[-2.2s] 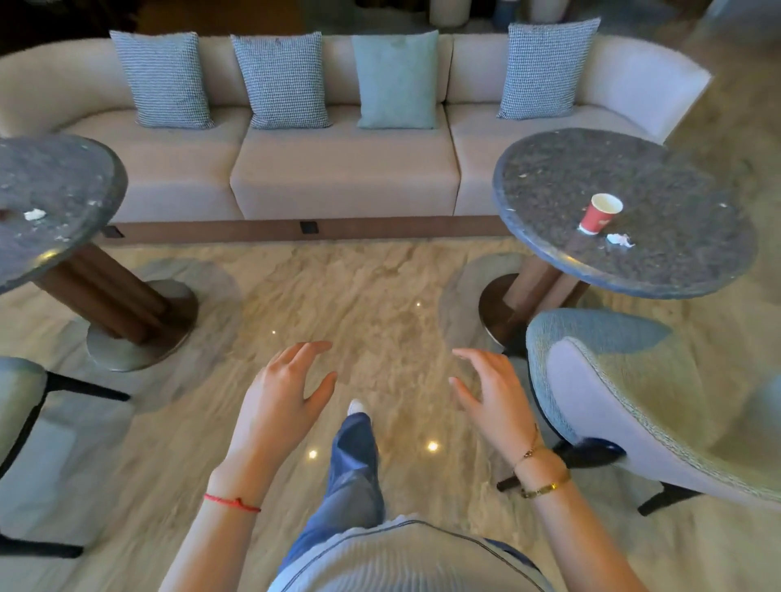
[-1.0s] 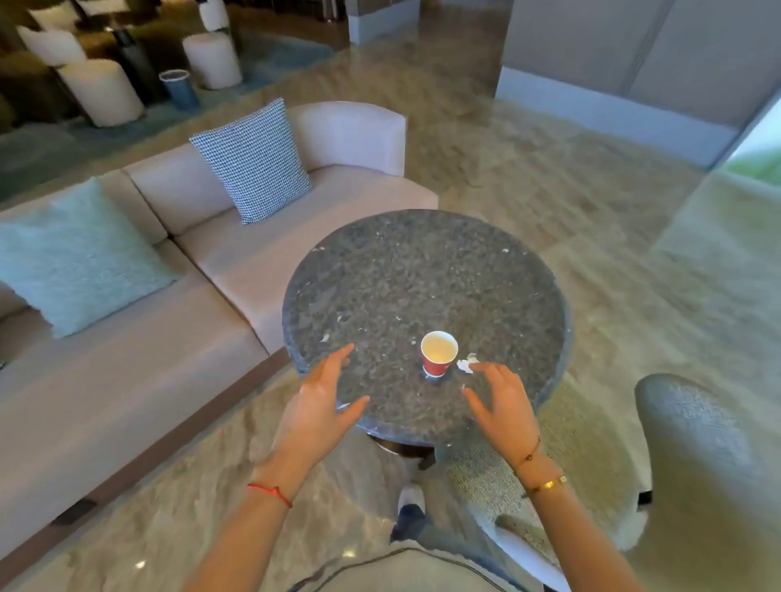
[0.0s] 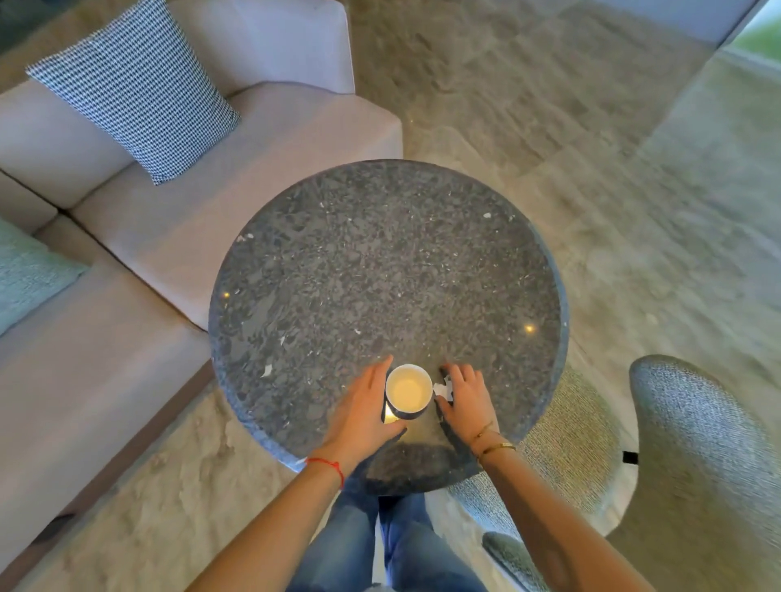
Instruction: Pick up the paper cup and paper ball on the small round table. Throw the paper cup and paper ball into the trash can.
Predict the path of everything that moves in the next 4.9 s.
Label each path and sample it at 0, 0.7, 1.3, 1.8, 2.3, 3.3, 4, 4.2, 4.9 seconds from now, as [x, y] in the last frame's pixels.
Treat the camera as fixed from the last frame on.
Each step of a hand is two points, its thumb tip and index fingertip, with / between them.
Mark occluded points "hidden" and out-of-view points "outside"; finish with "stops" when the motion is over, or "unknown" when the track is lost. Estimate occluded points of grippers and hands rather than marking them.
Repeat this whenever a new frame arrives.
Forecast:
red paper cup: [409, 391] [412, 387] [394, 382] [382, 461] outside outside hidden hidden outside
crumpled white paper ball: [443, 389] [446, 389] [469, 393] [501, 571] outside hidden hidden hidden hidden
left hand: [412, 421]/[389, 355] [416, 408]/[408, 361] [403, 414]/[388, 357] [379, 527]/[381, 448] outside unknown
right hand: [438, 394]/[444, 369] [448, 393]/[444, 387] [465, 396]/[467, 389] [491, 558]/[501, 562] outside unknown

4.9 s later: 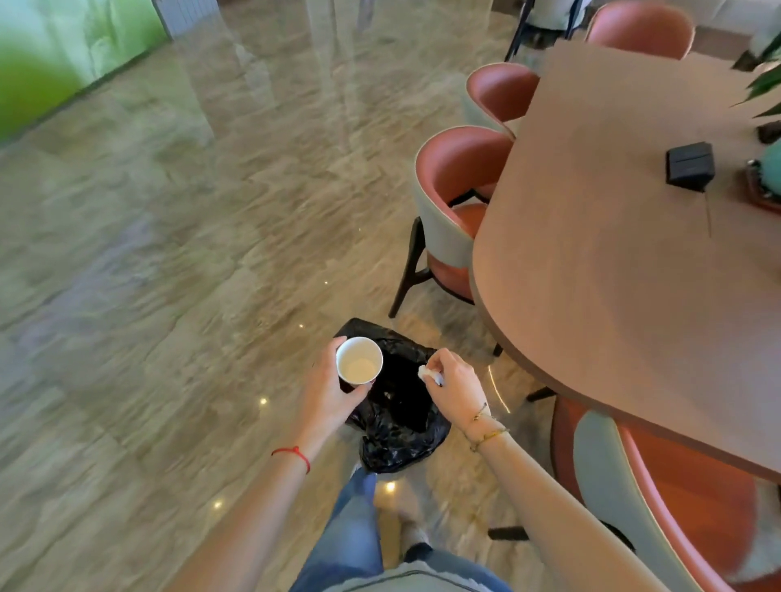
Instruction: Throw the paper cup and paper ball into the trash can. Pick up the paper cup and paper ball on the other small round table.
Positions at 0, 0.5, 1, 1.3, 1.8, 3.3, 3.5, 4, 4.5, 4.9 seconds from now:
crumpled white paper ball: [430, 375] [388, 347] hidden hidden hidden hidden hidden hidden hidden hidden
left hand: [375, 382]/[348, 342] [361, 346]/[351, 313] [343, 318]/[348, 303] [361, 321]/[370, 307] [491, 430]/[512, 416] unknown
right hand: [427, 368]/[432, 373] [414, 347]/[419, 340] [432, 341]/[441, 327] [456, 373]/[468, 356] [563, 567]/[591, 552] unknown

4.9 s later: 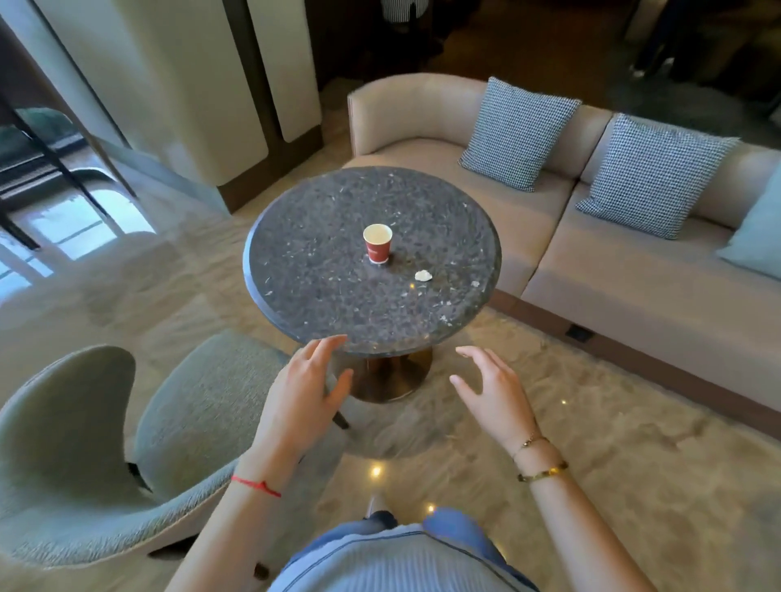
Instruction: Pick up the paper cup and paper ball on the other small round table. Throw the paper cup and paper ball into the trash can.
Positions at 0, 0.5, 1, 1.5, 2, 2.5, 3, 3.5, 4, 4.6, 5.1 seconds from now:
red paper cup: [378, 243] [378, 243] [378, 243] [380, 247] [357, 257] [312, 346] outside outside hidden hidden hidden
crumpled white paper ball: [423, 276] [423, 276] [423, 276] [420, 273] [415, 249] [380, 270] [315, 478] outside hidden hidden hidden
left hand: [349, 371]/[345, 338] [375, 252]/[362, 223] [385, 238]/[361, 212] [388, 239]/[370, 217] [372, 239]/[348, 215] [347, 313]/[300, 295] outside unknown
right hand: [454, 377]/[457, 352] [430, 270]/[432, 255] [422, 262]/[418, 248] [422, 267]/[419, 268] [415, 244]/[415, 244] [383, 268]/[381, 266] [317, 480]/[307, 478] outside unknown

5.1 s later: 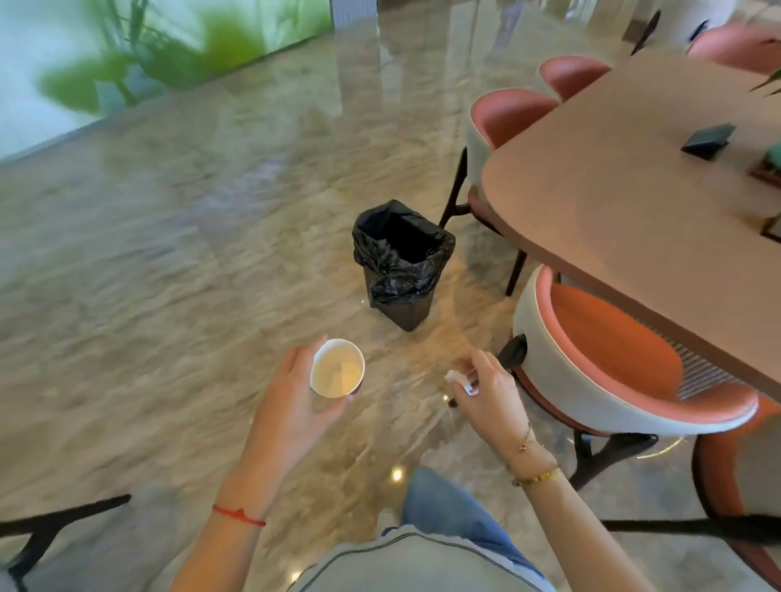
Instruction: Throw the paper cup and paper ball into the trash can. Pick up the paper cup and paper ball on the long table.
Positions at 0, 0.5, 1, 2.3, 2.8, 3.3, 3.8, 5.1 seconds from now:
red paper cup: [337, 369] [350, 285] [374, 236] [400, 263] [400, 263] [400, 263] [400, 263] hidden
crumpled white paper ball: [461, 381] [442, 239] [436, 176] hidden hidden hidden hidden hidden
left hand: [353, 397]/[329, 339] [368, 236]/[351, 199] [385, 166]/[375, 136] [403, 141]/[408, 133] [411, 137]/[419, 127] [408, 156]/[424, 149] [469, 243]/[495, 240] outside
right hand: [454, 378]/[457, 365] [438, 235]/[439, 230] [435, 173]/[436, 171] [448, 153]/[454, 149] [460, 155]/[470, 148] [436, 206]/[456, 199] [461, 319]/[487, 324] outside

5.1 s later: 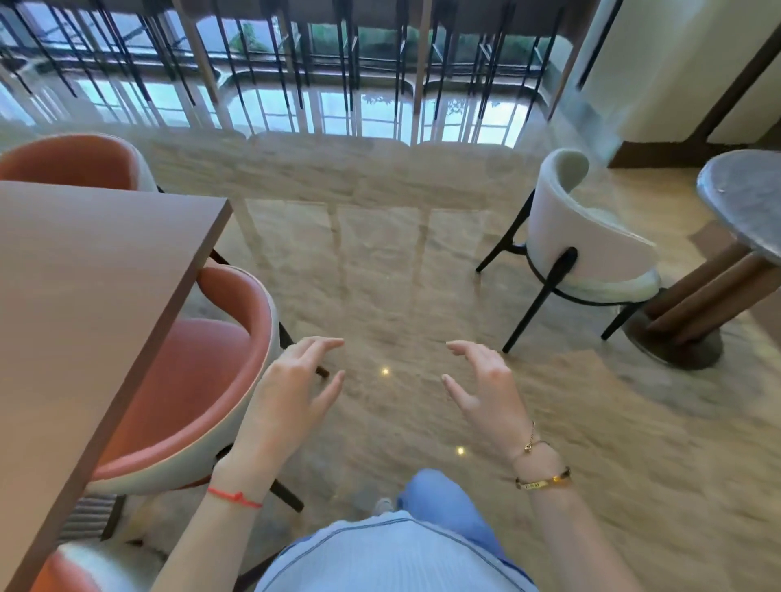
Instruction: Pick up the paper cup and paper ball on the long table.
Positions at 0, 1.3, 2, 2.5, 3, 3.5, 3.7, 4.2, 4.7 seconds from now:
left hand: [343, 375]/[342, 342] [250, 95]/[244, 86] [170, 39]/[164, 33] [128, 7]/[120, 3] outside outside outside outside outside
right hand: [445, 378]/[447, 349] [302, 91]/[298, 82] [212, 42]/[206, 34] [163, 5]/outside outside outside outside outside outside

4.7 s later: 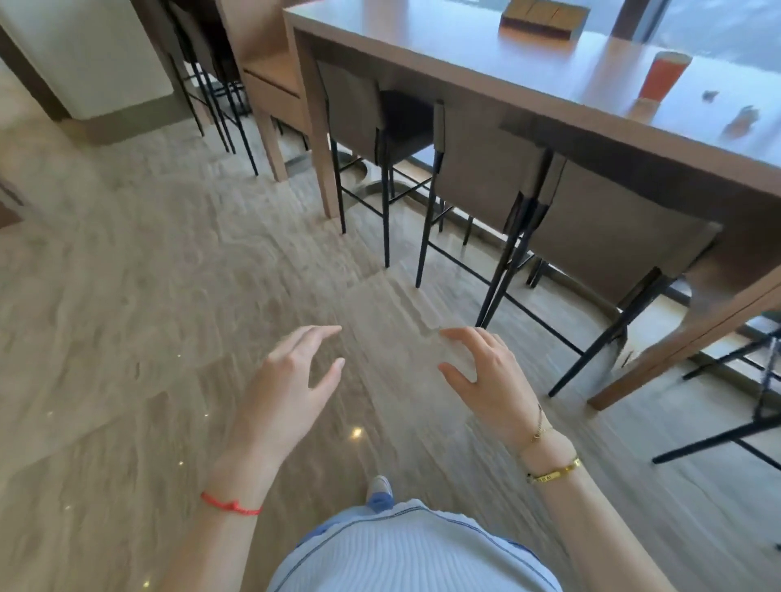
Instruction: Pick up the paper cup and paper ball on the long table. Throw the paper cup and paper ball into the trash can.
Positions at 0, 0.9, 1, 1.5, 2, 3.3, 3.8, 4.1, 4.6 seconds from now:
red paper cup: [663, 77] [663, 77] [663, 77] [663, 77] [669, 72] [669, 75] [675, 119] [667, 164] [733, 301]
crumpled white paper ball: [746, 117] [746, 117] [746, 117] [746, 117] [744, 112] [729, 107] [727, 186] [688, 248] [677, 404]
small white paper ball: [710, 95] [710, 95] [710, 95] [710, 95] [710, 95] [717, 111] [714, 184] [677, 242] [672, 387]
left hand: [338, 364]/[339, 334] [572, 122]/[580, 100] [594, 107]/[601, 82] [657, 73]/[660, 34] [674, 78]/[684, 37] [680, 78]/[681, 49] [670, 128]/[699, 91] [653, 167]/[697, 139] [710, 295]/outside
right hand: [440, 363]/[444, 332] [635, 149]/[647, 133] [658, 132]/[671, 117] [724, 109]/[740, 100] [742, 112]/[742, 108] [727, 107]/[724, 101] [724, 182]/[731, 171] [685, 242]/[695, 233] [672, 393]/[697, 388]

